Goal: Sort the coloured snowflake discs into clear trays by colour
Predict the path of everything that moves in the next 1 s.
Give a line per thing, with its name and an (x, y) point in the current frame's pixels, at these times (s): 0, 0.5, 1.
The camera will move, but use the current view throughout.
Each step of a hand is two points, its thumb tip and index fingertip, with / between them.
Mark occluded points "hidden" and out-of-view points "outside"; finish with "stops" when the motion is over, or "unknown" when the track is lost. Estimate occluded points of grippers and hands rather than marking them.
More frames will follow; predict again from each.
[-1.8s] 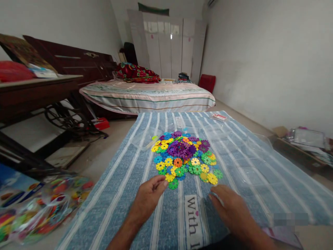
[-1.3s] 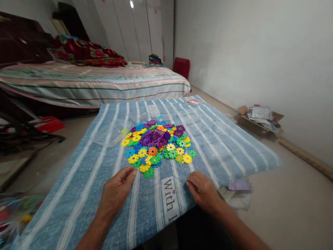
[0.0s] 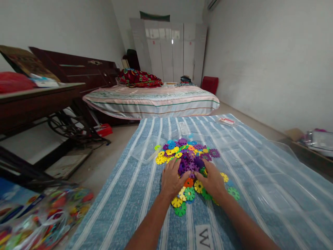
left hand: (188, 172)/(181, 160) (180, 164)/(173, 156) (179, 168)/(174, 159)
right hand: (197, 171)/(201, 159) (192, 165)/(195, 150) (207, 163)/(204, 159)

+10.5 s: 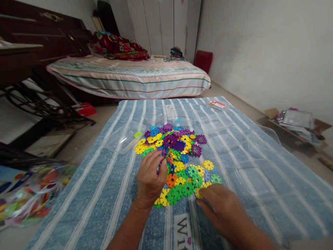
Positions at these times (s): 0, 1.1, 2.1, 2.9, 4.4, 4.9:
left hand: (164, 162)/(165, 159) (167, 165)/(162, 158) (164, 163)/(162, 157) (163, 162)/(160, 157) (163, 164)/(162, 158) (156, 161)/(156, 152)
right hand: (202, 201)/(200, 202) (193, 181)/(193, 172) (239, 192)/(239, 192) (224, 175)/(224, 180) (195, 194)/(191, 191) (188, 181)/(187, 185)

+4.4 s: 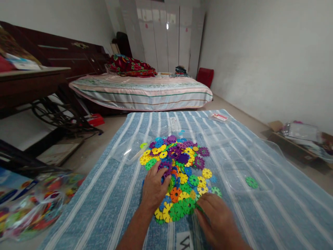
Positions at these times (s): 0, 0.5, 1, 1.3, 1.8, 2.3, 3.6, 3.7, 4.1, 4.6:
green snowflake disc: (216, 192) (216, 192) (216, 192) (216, 192) (216, 192) (210, 196) (242, 180) (242, 174) stops
purple snowflake disc: hidden (160, 170) (160, 175) (160, 175) (157, 174) (154, 173) stops
left hand: (168, 176)/(167, 169) (162, 172)/(161, 163) (167, 171)/(166, 170) (167, 171)/(167, 171) (162, 169)/(163, 168) (158, 169)/(157, 163) (158, 169)/(156, 165) stops
right hand: (200, 209)/(195, 205) (193, 194)/(191, 199) (193, 194)/(191, 198) (194, 196)/(191, 200) (193, 201)/(189, 203) (207, 196)/(204, 191) (237, 180)/(235, 178) (226, 186)/(224, 183) (209, 179)/(205, 172) (208, 178)/(204, 177)

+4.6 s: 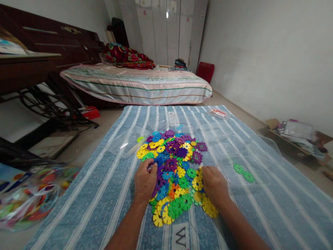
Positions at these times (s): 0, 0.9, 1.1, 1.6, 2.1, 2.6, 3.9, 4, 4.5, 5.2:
yellow snowflake disc: (201, 169) (227, 146) stops
yellow snowflake disc: (198, 176) (199, 177) (199, 177) (198, 177) (223, 154) (225, 149) stops
green snowflake disc: (191, 173) (191, 173) (191, 173) (191, 173) (191, 173) (193, 171) (232, 176) stops
purple snowflake disc: (150, 167) (150, 168) (150, 168) (150, 167) (150, 167) (147, 167) (144, 159) stops
left hand: (155, 163)/(155, 160) (155, 163)/(156, 161) (155, 163)/(156, 161) (155, 163)/(155, 161) (155, 164)/(155, 161) (152, 162)/(152, 159) (147, 156)/(149, 155) stops
right hand: (205, 172)/(201, 172) (198, 182)/(197, 175) (198, 180)/(198, 175) (202, 181)/(197, 179) (220, 156)/(219, 153) (196, 175)/(195, 171) (208, 176)/(206, 174) (200, 177)/(197, 175) (172, 171)/(173, 161) (174, 166)/(174, 169)

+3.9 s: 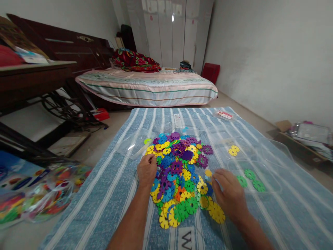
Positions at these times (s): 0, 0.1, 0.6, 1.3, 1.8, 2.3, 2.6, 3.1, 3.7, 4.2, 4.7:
purple snowflake disc: (177, 167) (177, 167) (176, 168) (177, 169) (188, 163) (218, 135) (269, 138) (267, 164) stops
blue snowflake disc: hidden hidden hidden hidden hidden hidden hidden hidden (196, 179) (196, 177) (219, 135)
right hand: (215, 180)/(212, 177) (206, 180)/(203, 178) (178, 173)/(179, 163) (180, 168)/(180, 171) (192, 163)/(191, 167) (223, 133)/(224, 138) (268, 136)/(274, 144) (214, 168)/(213, 171) (197, 183)/(195, 178) (198, 175)/(197, 178) (214, 143)/(214, 145)

